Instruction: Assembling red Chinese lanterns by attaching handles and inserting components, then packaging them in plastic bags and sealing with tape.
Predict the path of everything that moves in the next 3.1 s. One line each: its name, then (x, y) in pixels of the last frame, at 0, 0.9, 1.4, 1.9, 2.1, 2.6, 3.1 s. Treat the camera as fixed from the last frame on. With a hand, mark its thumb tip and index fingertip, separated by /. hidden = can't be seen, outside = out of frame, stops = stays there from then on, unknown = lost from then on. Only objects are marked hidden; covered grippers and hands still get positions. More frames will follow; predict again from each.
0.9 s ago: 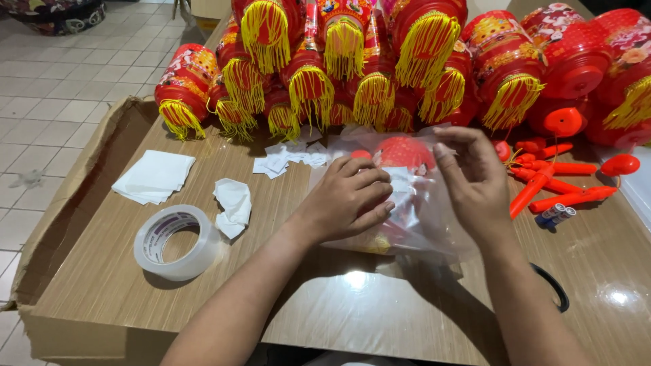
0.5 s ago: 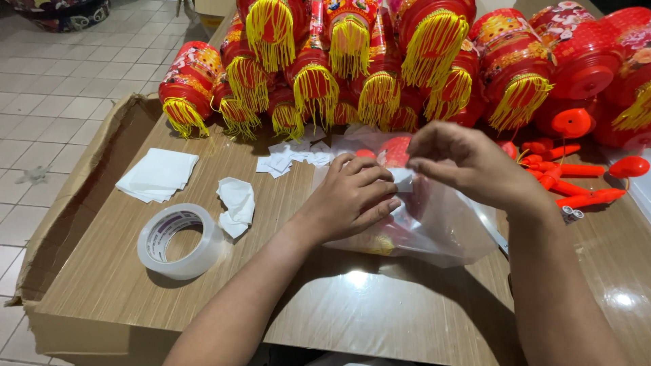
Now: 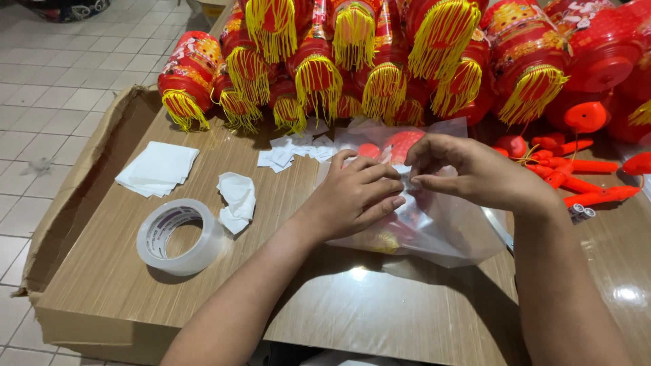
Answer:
right hand: (414, 184)/(405, 172) (410, 192)/(408, 177) (415, 193)/(405, 177) (414, 178)/(407, 168) (415, 178)/(408, 164) (406, 170)/(400, 133) (410, 157)/(403, 127)

